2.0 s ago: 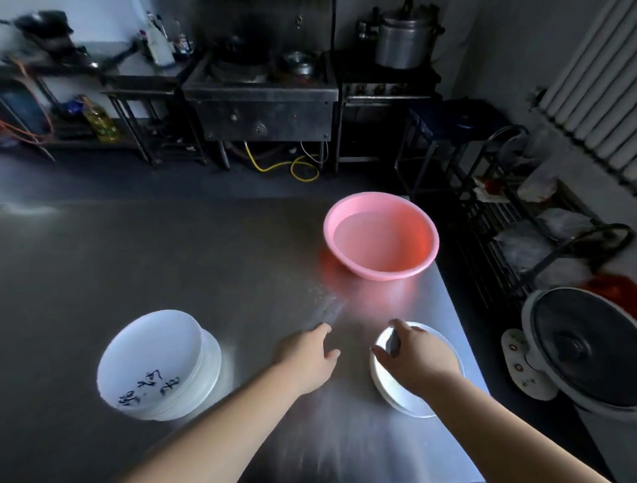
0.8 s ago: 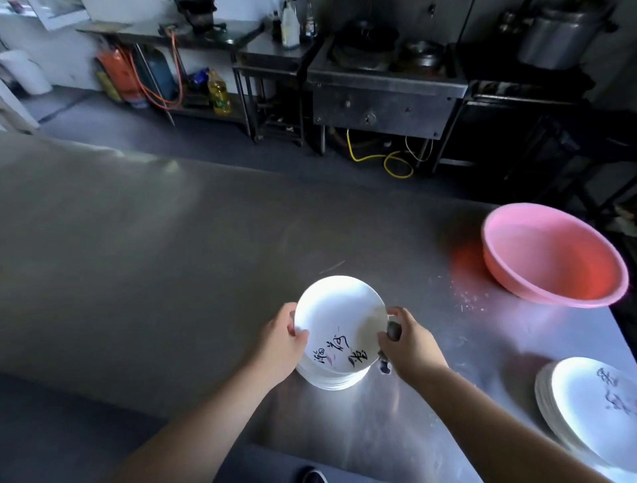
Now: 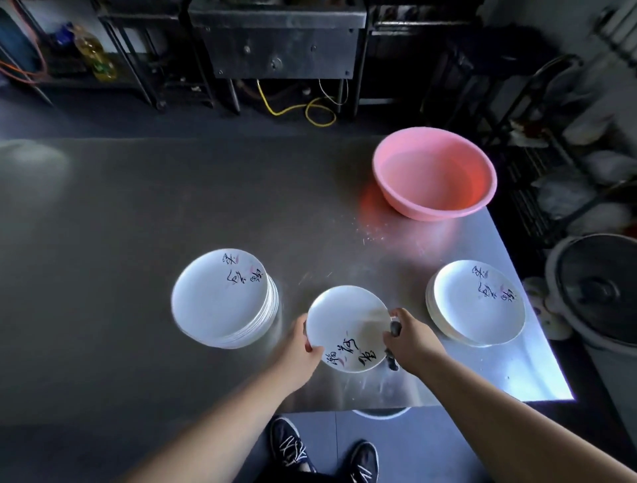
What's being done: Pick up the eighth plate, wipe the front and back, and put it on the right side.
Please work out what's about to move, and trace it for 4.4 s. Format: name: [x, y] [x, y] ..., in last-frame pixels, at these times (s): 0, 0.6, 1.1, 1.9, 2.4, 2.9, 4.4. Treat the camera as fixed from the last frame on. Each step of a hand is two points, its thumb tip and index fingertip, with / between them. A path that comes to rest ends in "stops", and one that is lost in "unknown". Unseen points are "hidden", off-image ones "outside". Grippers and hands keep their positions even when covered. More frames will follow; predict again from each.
gray cloth: [394, 337] [357, 308] [346, 310] [365, 300] [368, 309] [370, 294] [381, 318]
left hand: [320, 347]/[313, 318] [325, 350]/[311, 317] [323, 352]/[313, 317] [323, 349]/[313, 318] [323, 350]/[314, 318] [323, 350]/[314, 318] [341, 368]/[333, 360]
right hand: [390, 334]/[388, 317] [354, 334]/[351, 302] [327, 359]/[335, 315] [350, 344]/[353, 301] [352, 355]/[357, 314] [363, 331]/[366, 292] [365, 347]/[374, 317]

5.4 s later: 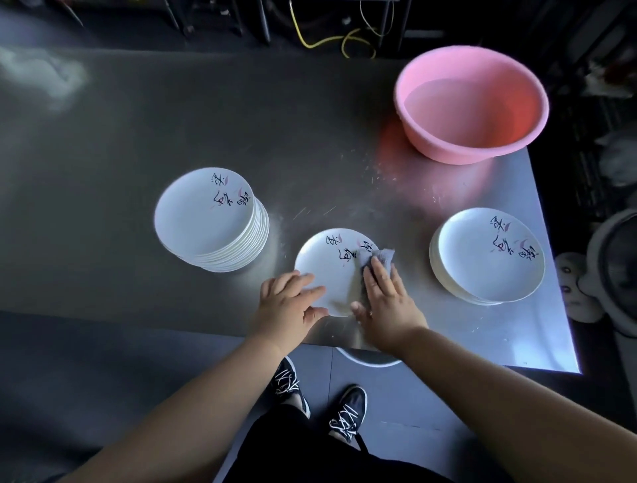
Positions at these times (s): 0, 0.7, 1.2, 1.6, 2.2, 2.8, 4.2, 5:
white plate with black calligraphy: [338, 272] [347, 276] [344, 273] [346, 267] [342, 264] [360, 226] [375, 98] [366, 85]
gray cloth: [376, 265] [380, 282] [377, 272] [375, 281] [383, 294] [401, 256] [379, 96] [412, 102]
left hand: [325, 309]/[320, 293] [330, 317]/[330, 299] [337, 316]/[326, 292] [323, 309]/[323, 292] [309, 275]/[298, 260] [305, 193]/[310, 209] [317, 100]/[319, 70] [309, 88]/[308, 51]
right hand: [352, 299]/[369, 266] [348, 317]/[371, 282] [359, 306]/[372, 275] [357, 323]/[366, 291] [394, 266]/[401, 278] [420, 210]/[409, 237] [346, 197]/[374, 98] [384, 155]/[417, 88]

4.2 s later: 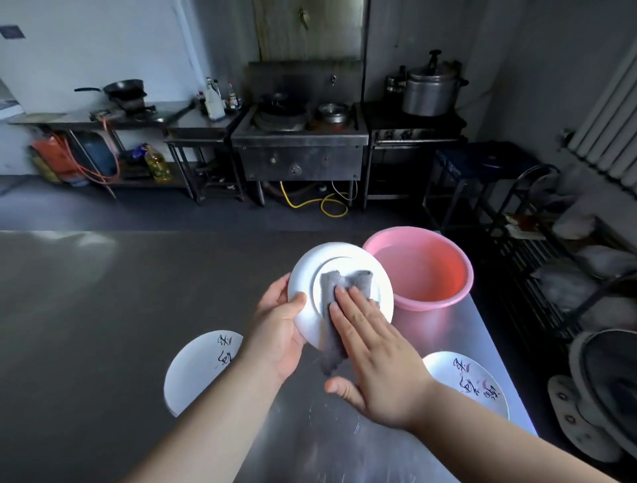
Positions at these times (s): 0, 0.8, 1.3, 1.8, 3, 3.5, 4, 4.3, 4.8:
white plate with black calligraphy: [340, 296] [333, 290] [353, 324] [345, 305] [352, 292] [347, 274] [350, 296] [339, 285] [371, 317]
gray cloth: [340, 304] [361, 306] [343, 270] [381, 267] [405, 273] [397, 280] [391, 263] [383, 279] [420, 294]
left hand: [303, 300]/[304, 279] [298, 296]/[297, 271] [320, 305]/[326, 279] [308, 295]/[314, 268] [316, 284]/[324, 257] [331, 292]/[319, 262] [323, 285]/[328, 262] [317, 290]/[316, 264] [351, 314]/[348, 285]
right hand: [325, 374]/[338, 302] [348, 344]/[364, 294] [355, 281]/[343, 249] [371, 284]/[379, 239] [392, 274]/[390, 231] [383, 282]/[407, 244] [406, 270]/[395, 247] [381, 290]/[396, 258] [415, 294]/[422, 273]

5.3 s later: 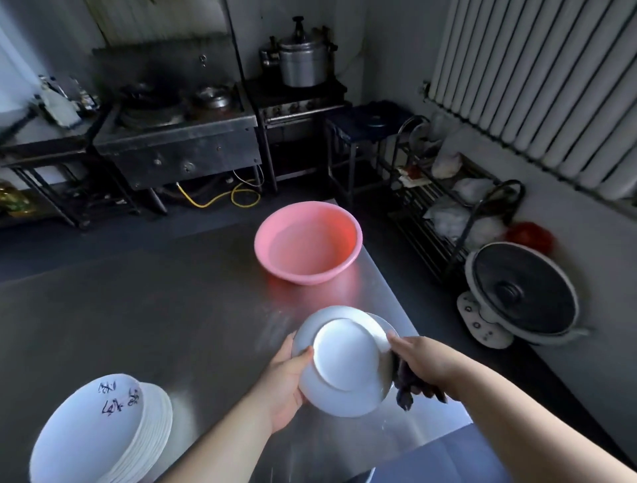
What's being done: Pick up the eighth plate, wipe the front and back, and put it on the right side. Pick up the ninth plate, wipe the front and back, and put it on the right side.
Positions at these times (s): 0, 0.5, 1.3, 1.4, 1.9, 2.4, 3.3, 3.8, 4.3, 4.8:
white plate with black calligraphy: [343, 361] [371, 362] [364, 356] [364, 355] [369, 350] stops
white plate with black calligraphy: [87, 433] [87, 433] [87, 433] [87, 433] [87, 433] [92, 432] [169, 409] [250, 423] [251, 422] [254, 418]
gray cloth: [409, 381] [410, 334] [399, 331] [396, 329] [277, 348] [149, 399] [218, 396] [292, 415] [254, 397] [240, 391]
left hand: [314, 342]/[314, 327] [334, 357]/[336, 352] [332, 350]/[318, 331] [332, 348]/[316, 328] [191, 381]/[181, 377] [39, 459]/[26, 459] [122, 441]/[115, 426] [213, 446]/[207, 431] [225, 456]/[211, 422] [230, 458]/[213, 423]
right hand: [392, 333]/[404, 379] [415, 342]/[405, 334] [398, 334]/[398, 329] [392, 333]/[394, 327] [268, 355]/[286, 355] [135, 408]/[156, 402] [214, 395]/[209, 388] [288, 415]/[288, 413] [252, 406]/[255, 386] [225, 455]/[230, 401]

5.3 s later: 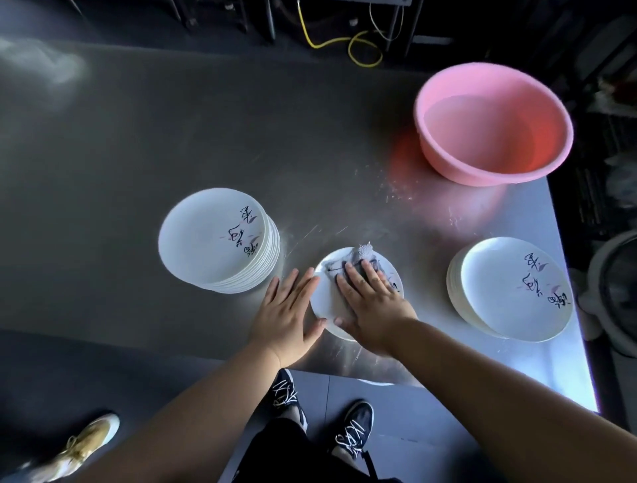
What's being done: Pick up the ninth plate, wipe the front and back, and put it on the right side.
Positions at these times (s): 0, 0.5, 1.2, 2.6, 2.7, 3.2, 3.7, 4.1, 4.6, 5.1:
gray cloth: [355, 265] [366, 275] [386, 289] [391, 298] [392, 286] [392, 285] [395, 284] [393, 299] [398, 297] [394, 286]
left hand: [321, 317]/[312, 278] [321, 318]/[313, 278] [319, 317]/[314, 278] [331, 328]/[315, 321] [332, 328]/[316, 322] [345, 338]/[334, 309] [336, 330]/[335, 314] [354, 352]/[342, 330] [340, 330]/[346, 322] [356, 336]/[354, 321]
right hand: [335, 317]/[340, 272] [341, 329]/[348, 283] [371, 345]/[378, 305] [362, 338]/[385, 297] [365, 322]/[384, 284] [375, 328]/[385, 286] [373, 317]/[388, 282] [380, 341]/[390, 299] [371, 330]/[391, 295] [378, 322]/[385, 290]

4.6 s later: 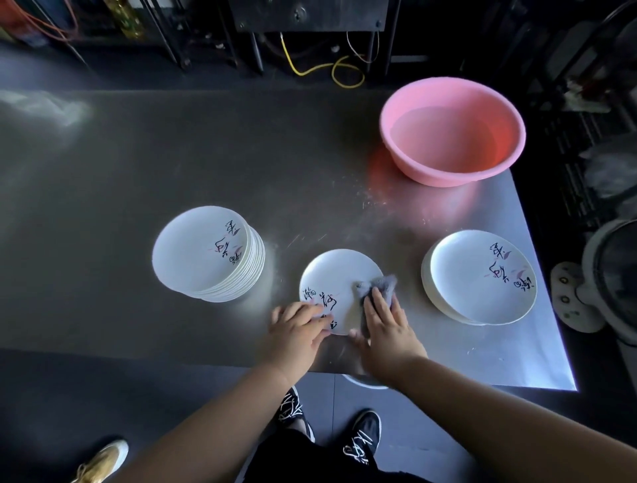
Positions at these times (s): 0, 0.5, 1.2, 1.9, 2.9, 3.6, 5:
white plate with black calligraphy: [342, 292] [338, 289] [336, 287] [348, 263] [376, 263] [385, 238] [430, 230]
gray cloth: [375, 293] [372, 283] [393, 323] [399, 242] [360, 262] [418, 269] [500, 224]
left hand: [324, 329]/[330, 320] [339, 332]/[337, 319] [306, 298]/[289, 285] [296, 234]/[300, 251] [325, 264]/[327, 234] [330, 244]/[326, 210] [387, 256]/[368, 195]
right hand: [352, 326]/[370, 293] [358, 317]/[365, 288] [381, 283]/[394, 295] [409, 229]/[401, 253] [346, 334]/[369, 254] [379, 362]/[405, 264] [496, 250]/[508, 195]

